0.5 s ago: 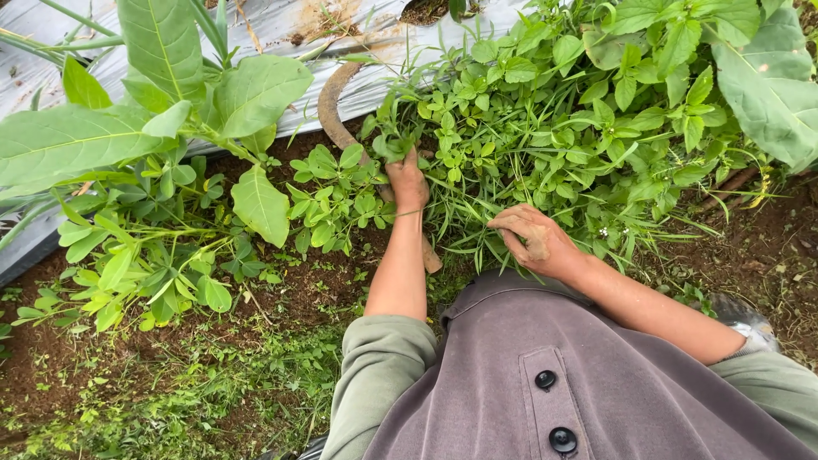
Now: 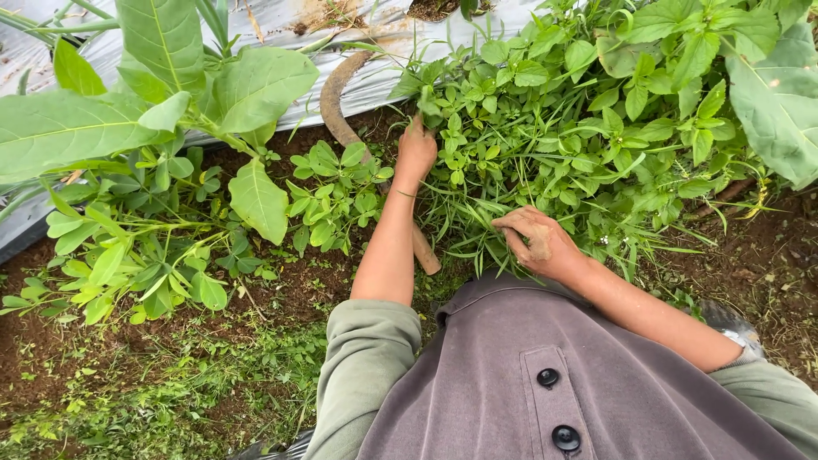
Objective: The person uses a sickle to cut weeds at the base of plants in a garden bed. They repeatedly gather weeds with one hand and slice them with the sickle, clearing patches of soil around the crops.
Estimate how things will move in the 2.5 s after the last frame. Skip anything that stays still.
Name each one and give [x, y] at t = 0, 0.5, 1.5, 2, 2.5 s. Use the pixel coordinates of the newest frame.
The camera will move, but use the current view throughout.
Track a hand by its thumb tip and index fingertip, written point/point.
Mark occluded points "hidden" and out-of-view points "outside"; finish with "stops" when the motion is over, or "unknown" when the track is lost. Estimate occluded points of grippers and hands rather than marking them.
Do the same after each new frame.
curved sickle with wooden handle: [350, 141] [358, 147] [486, 162] [514, 191] [496, 222]
small bunch of leafy weeds: [423, 95] [403, 114] [366, 158] hidden hidden
left hand: [433, 134]/[429, 114] [414, 142]/[416, 119] [395, 213]/[399, 207] [413, 159]/[413, 156] [422, 175]/[424, 175]
right hand: [503, 229]/[491, 225] [413, 237]/[419, 227] [467, 232]/[472, 223] [512, 250]/[527, 251] [511, 263]/[522, 265]

